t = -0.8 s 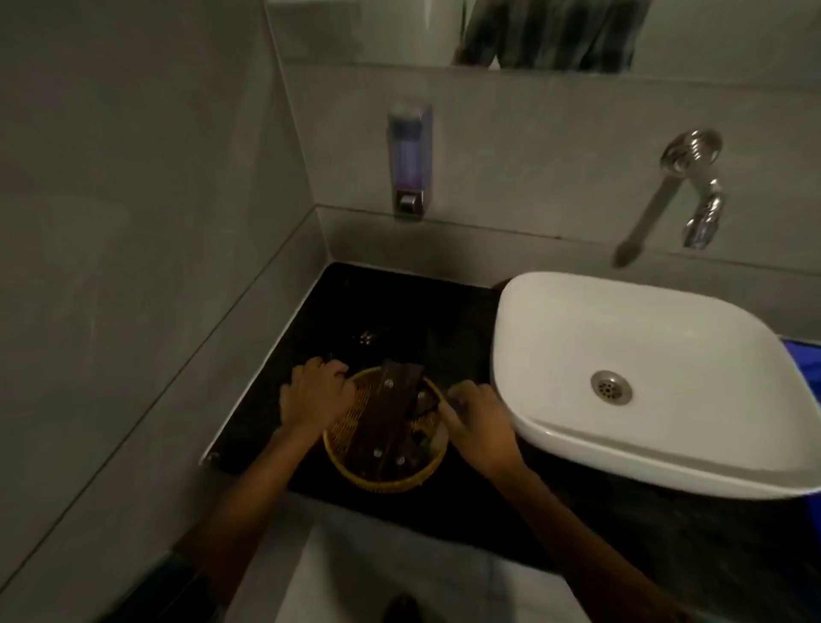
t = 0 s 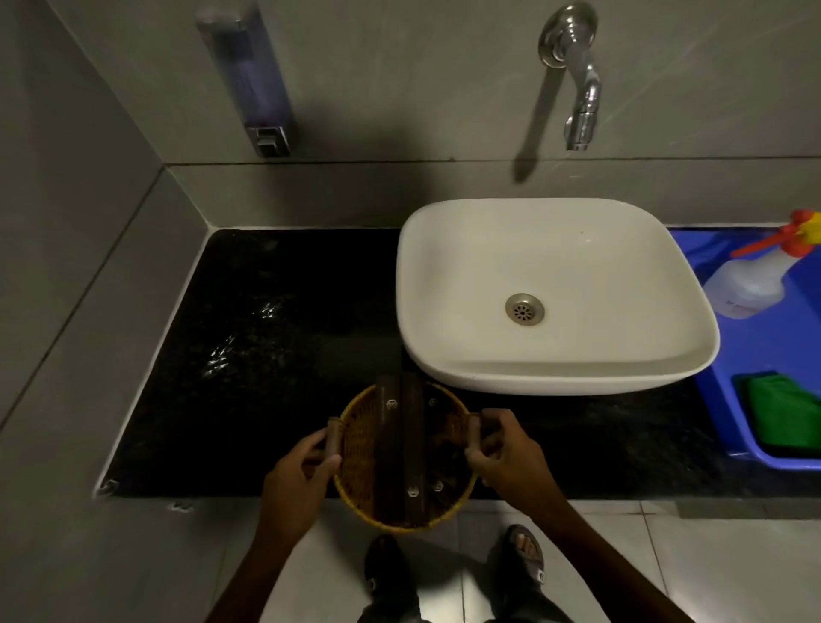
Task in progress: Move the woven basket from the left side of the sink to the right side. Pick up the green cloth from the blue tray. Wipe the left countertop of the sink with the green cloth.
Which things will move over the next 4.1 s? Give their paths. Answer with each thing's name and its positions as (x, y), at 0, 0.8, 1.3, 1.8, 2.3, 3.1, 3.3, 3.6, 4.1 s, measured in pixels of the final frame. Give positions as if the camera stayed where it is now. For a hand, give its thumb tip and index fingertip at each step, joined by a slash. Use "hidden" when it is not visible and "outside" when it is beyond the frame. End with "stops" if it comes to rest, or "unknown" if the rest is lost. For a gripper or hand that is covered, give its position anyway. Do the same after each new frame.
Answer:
green cloth: (782, 414) outside outside (365, 374) (198, 407) (268, 321) (220, 304) (293, 253) (233, 293)
left hand: (337, 464)/(325, 434) (794, 418)/(796, 394) (790, 411)/(790, 384) (342, 364)/(329, 338) (238, 416)/(208, 384) (288, 347)/(279, 314) (247, 318)/(234, 294) (316, 271)/(311, 249) (260, 308)/(250, 283)
right hand: (466, 440)/(477, 419) (813, 414)/outside (805, 400)/(803, 392) (391, 376)/(398, 365) (329, 324)/(347, 303) (349, 306)/(366, 288) stops

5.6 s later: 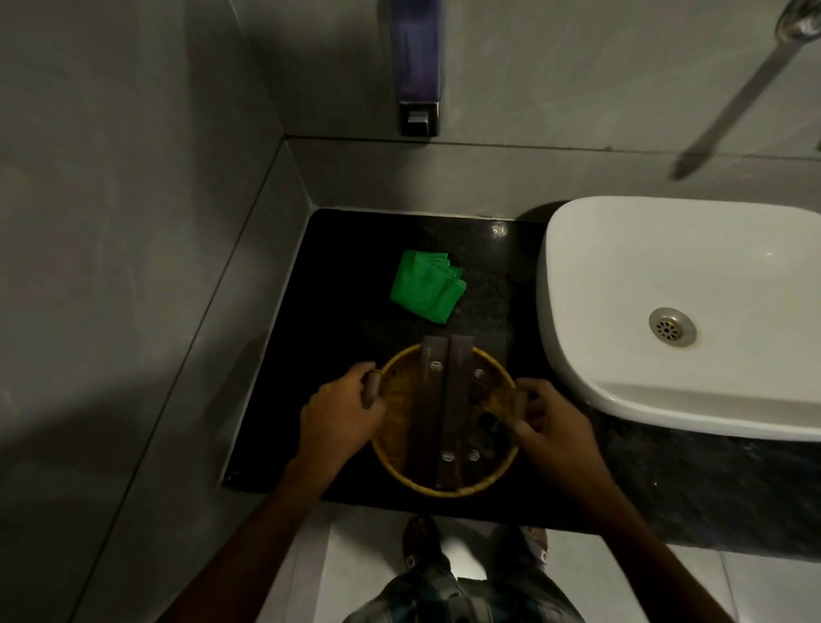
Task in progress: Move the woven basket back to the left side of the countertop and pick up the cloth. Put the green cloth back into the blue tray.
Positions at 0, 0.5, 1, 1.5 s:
round woven basket: (445, 419) (403, 391) stops
green cloth: (427, 285) (427, 285) (521, 245) outside
left hand: (379, 395)/(373, 361) (405, 285)/(387, 272) (517, 221)/(503, 229) outside
right hand: (514, 427)/(511, 391) (487, 377)/(499, 346) (671, 303)/(669, 294) outside

